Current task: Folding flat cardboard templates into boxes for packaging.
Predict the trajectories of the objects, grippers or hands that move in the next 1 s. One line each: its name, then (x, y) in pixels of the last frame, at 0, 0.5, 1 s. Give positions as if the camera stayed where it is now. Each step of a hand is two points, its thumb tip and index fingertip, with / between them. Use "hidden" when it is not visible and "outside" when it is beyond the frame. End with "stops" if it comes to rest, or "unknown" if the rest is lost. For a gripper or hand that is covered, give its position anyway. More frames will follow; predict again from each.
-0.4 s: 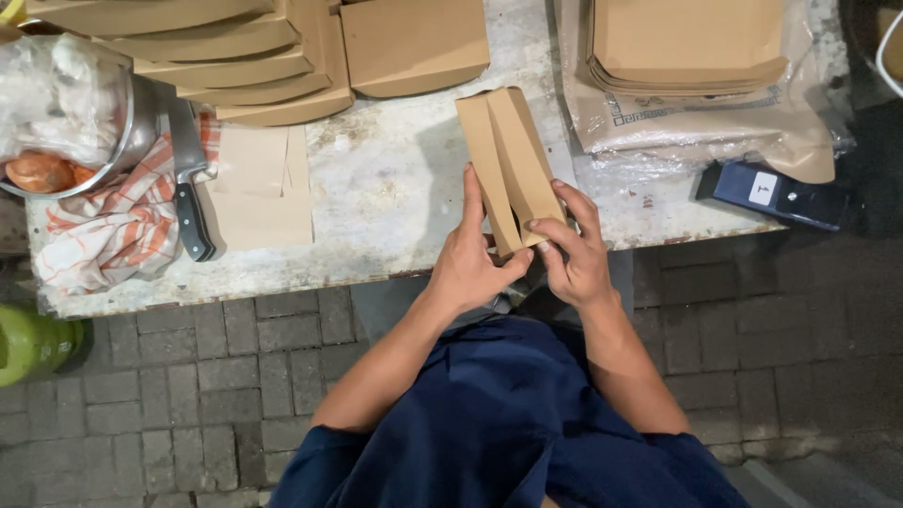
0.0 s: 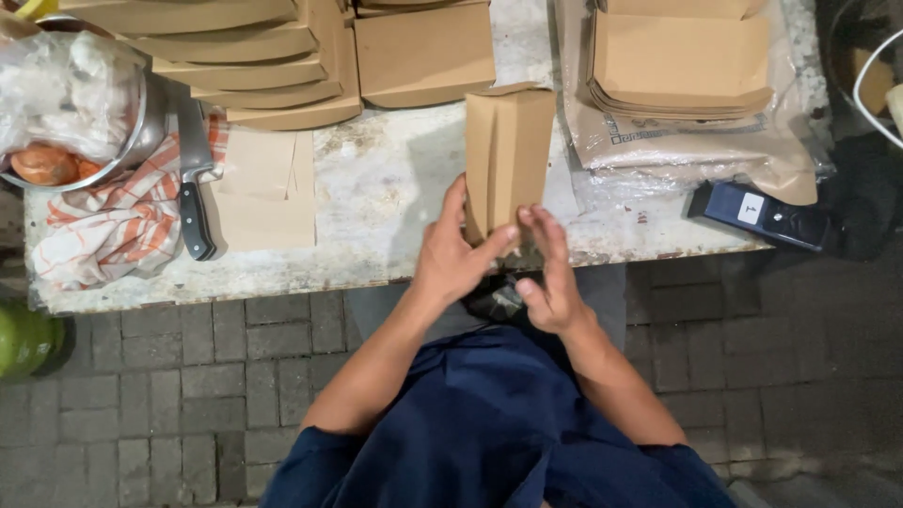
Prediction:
folded brown cardboard box: (508, 162) (437, 41) (427, 32)
left hand: (519, 235)/(472, 167) (385, 77)/(420, 45) (491, 150)/(499, 117)
right hand: (523, 277)/(548, 214) (575, 243)/(579, 220) (581, 303)/(580, 297)

